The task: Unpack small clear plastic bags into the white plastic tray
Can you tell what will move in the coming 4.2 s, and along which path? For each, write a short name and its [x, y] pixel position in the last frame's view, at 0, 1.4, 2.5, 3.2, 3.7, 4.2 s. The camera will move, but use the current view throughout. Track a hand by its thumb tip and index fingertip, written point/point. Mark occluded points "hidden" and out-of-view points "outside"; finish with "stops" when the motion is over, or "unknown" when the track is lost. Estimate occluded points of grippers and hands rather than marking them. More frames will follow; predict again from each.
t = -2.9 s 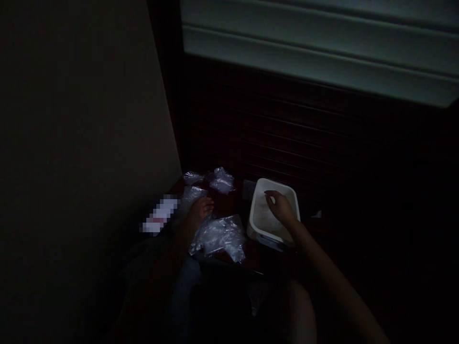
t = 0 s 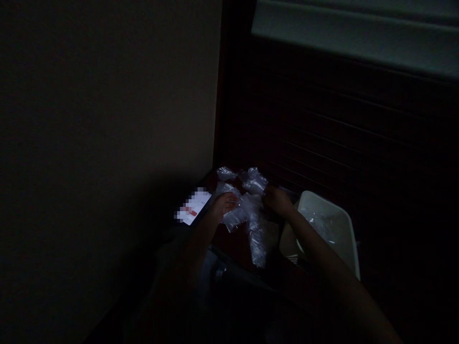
left hand: [232, 194]/[234, 196] [234, 196]/[235, 199] [250, 206]/[246, 202] [247, 200]/[246, 206] unknown
right hand: [265, 197]/[262, 195] [259, 227]/[254, 226] [261, 201]/[261, 204] [267, 201]/[265, 198] [266, 203]/[261, 201] [269, 199]/[268, 200]

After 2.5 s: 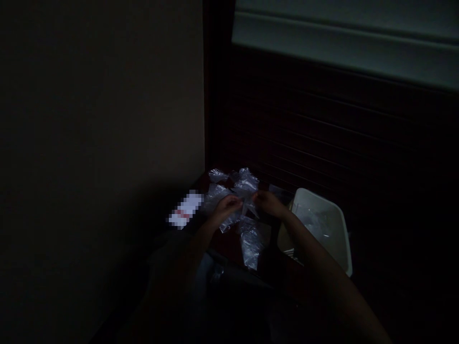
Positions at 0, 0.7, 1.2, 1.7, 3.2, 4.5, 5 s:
right hand: [253, 199]/[254, 202] [259, 198]/[257, 196] [258, 200]/[253, 199] [260, 196]/[259, 197] [262, 192]/[262, 195] [260, 197]/[257, 191] [262, 194]/[259, 191]

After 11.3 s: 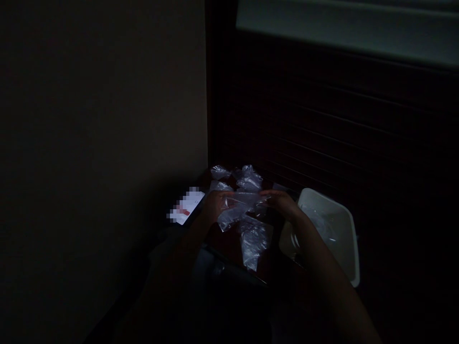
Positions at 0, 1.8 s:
small clear plastic bag: [244, 204] [245, 214]
left hand: [228, 193]/[231, 194] [239, 199]/[244, 202]

